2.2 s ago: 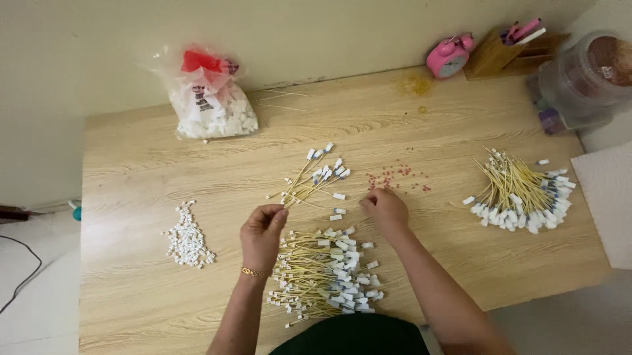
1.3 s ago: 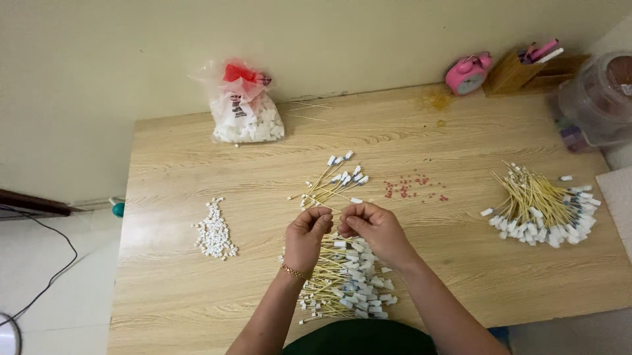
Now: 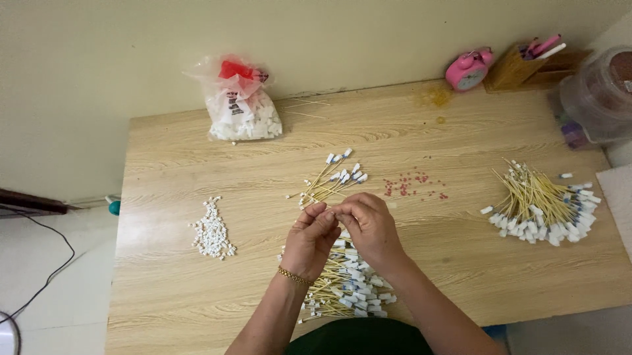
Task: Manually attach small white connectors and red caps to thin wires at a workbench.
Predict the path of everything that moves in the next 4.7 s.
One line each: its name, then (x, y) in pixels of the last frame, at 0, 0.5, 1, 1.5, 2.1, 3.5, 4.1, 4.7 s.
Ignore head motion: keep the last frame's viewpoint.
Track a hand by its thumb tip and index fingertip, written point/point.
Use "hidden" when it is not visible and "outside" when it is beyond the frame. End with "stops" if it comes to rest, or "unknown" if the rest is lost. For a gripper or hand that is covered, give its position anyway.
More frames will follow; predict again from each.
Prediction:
yellow wire with white connector: (354, 209) (349, 217) (349, 219) (346, 219) (348, 218) (351, 219) (346, 221) (324, 243)
left hand: (325, 216)/(322, 207) (325, 215)/(321, 208) (324, 214)/(323, 207) (323, 213)/(322, 207) (328, 214)/(325, 209) (329, 216)/(326, 210) (326, 219)/(324, 214) (290, 229)/(288, 224)
right hand: (339, 216)/(337, 211) (335, 218)/(337, 214) (338, 218)/(338, 214) (336, 218)/(338, 214) (339, 220)/(338, 215) (341, 220)/(340, 214) (336, 221)/(333, 217) (391, 212)/(395, 210)

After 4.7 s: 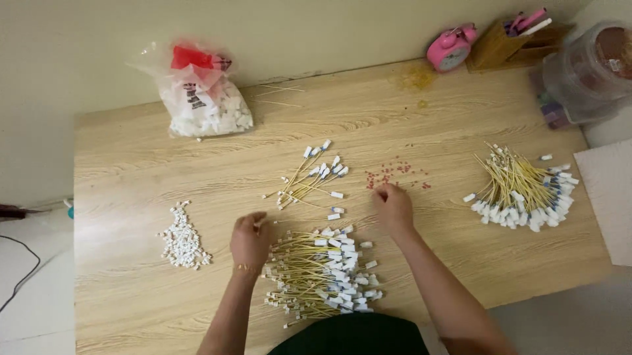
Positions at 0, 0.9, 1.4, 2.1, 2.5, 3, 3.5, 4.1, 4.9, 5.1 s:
yellow wire with white connector: (291, 178) (278, 186) (251, 198) (344, 208) (334, 215) (332, 219) (330, 220) (318, 230) (307, 240) hidden
left hand: (266, 222)/(264, 216) (261, 195)/(258, 195) (243, 203)/(238, 194) (304, 214)/(304, 201) (305, 217)/(302, 202) (306, 218)/(304, 203) (304, 217)/(303, 201) (296, 234)/(297, 220) (289, 204)/(284, 197) (296, 205)/(289, 196)
right hand: (373, 195)/(377, 193) (367, 196)/(369, 198) (353, 196)/(349, 190) (319, 217)/(323, 211) (314, 222)/(316, 216) (315, 222)/(315, 218) (316, 221)/(314, 216) (309, 235)/(307, 231) (370, 185)/(377, 185) (372, 184)/(377, 186)

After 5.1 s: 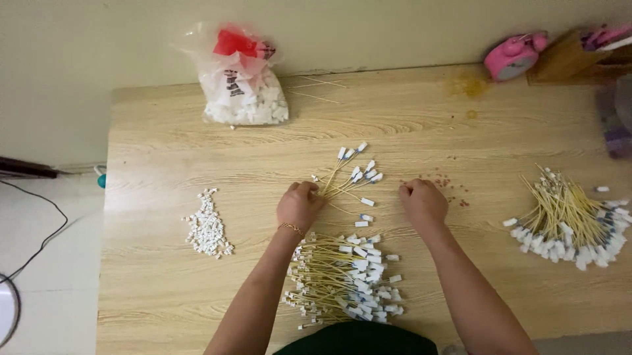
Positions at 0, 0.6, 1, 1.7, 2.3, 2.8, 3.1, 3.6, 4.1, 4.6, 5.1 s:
yellow wire with white connector: (331, 177) (334, 173) (332, 175) (352, 198) (376, 212) (375, 220) (374, 223) (371, 224) (368, 223) (346, 233) (332, 239)
left hand: (321, 200)/(315, 189) (321, 191)/(314, 187) (314, 193)/(311, 188) (325, 206)/(328, 201) (331, 212)/(334, 202) (337, 216)/(334, 204) (339, 220)/(335, 206) (339, 219)/(337, 204) (337, 219)/(336, 201) (322, 229)/(323, 218) (297, 215)/(294, 212)
right hand: (403, 186)/(408, 189) (404, 186)/(409, 184) (402, 184)/(408, 184) (363, 209)/(366, 211) (363, 220)/(357, 213) (356, 224)/(361, 218) (356, 226)/(358, 219) (355, 228)/(355, 221) (355, 227)/(354, 219) (336, 233)/(334, 228) (403, 185)/(406, 185)

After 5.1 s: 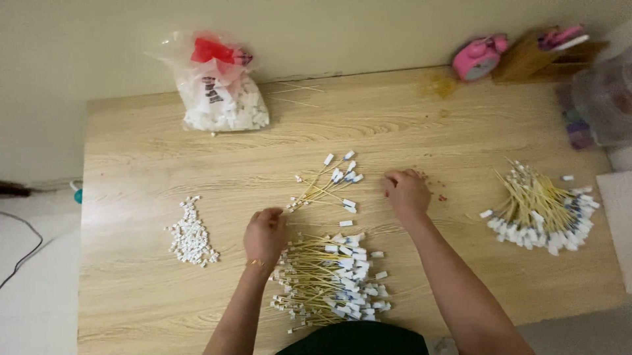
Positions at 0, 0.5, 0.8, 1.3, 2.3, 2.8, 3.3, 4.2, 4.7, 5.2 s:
yellow wire with white connector: (313, 181) (313, 181) (313, 181) (309, 179) (305, 184) (340, 191) (360, 225) (343, 230) (320, 234) hidden
left hand: (282, 216)/(279, 213) (304, 201)/(296, 193) (300, 201)/(295, 198) (297, 202)/(288, 197) (287, 196)/(286, 190) (310, 204)/(310, 196) (331, 220)/(328, 206) (320, 229)/(320, 213) (288, 244)/(287, 236) (303, 181)/(298, 174)
right hand: (385, 181)/(388, 180) (386, 178)/(388, 177) (389, 179)/(394, 178) (381, 176)/(385, 177) (367, 174)/(373, 180) (339, 210)/(337, 204) (344, 227)/(346, 220) (333, 232)/(328, 229) (376, 188)/(378, 189) (388, 179)/(395, 184)

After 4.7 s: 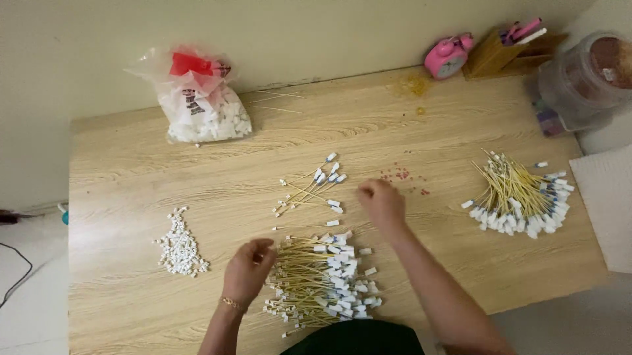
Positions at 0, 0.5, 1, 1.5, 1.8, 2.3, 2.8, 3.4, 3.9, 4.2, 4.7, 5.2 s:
yellow wire with white connector: (308, 180) (308, 180) (304, 172) (286, 181) (304, 194) (308, 212) (320, 221) (322, 225) (317, 233) (311, 235) hidden hidden
left hand: (275, 254)/(273, 246) (287, 192)/(282, 184) (285, 187)/(281, 185) (277, 199)/(274, 199) (281, 203)/(286, 197) (289, 206)/(293, 208) (295, 214)/(294, 210) (301, 220)/(297, 209) (295, 233)/(294, 220) (285, 241)/(283, 236) (280, 189)/(278, 180) (286, 186)/(283, 183)
right hand: (357, 193)/(360, 194) (370, 184)/(377, 188) (372, 181)/(376, 180) (365, 176)/(366, 181) (344, 191)/(341, 192) (318, 221)/(314, 219) (311, 224)/(310, 217) (307, 227)/(309, 223) (303, 235)/(300, 230) (339, 215)/(340, 211) (369, 193)/(374, 192) (380, 189)/(380, 189)

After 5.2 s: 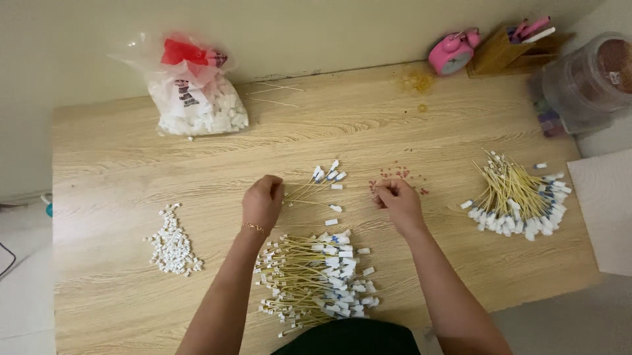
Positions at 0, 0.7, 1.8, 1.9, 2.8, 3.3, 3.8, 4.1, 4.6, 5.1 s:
yellow wire with white connector: (308, 186) (313, 214) (326, 238) (325, 237) (323, 236) (323, 240) (321, 238) (317, 237) (300, 249) hidden
left hand: (282, 185)/(278, 182) (289, 213)/(289, 204) (301, 233)/(298, 211) (300, 231)/(299, 211) (298, 232)/(297, 212) (300, 240)/(301, 221) (296, 239)/(295, 216) (297, 243)/(297, 226) (265, 239)/(262, 230) (276, 212)/(272, 208)
right hand: (379, 188)/(379, 187) (320, 215)/(314, 210) (310, 238)/(313, 231) (311, 235)/(311, 228) (311, 235)/(315, 232) (311, 243)/(314, 239) (313, 240)/(308, 237) (303, 242)/(300, 240) (375, 204)/(380, 200) (373, 198)/(378, 198)

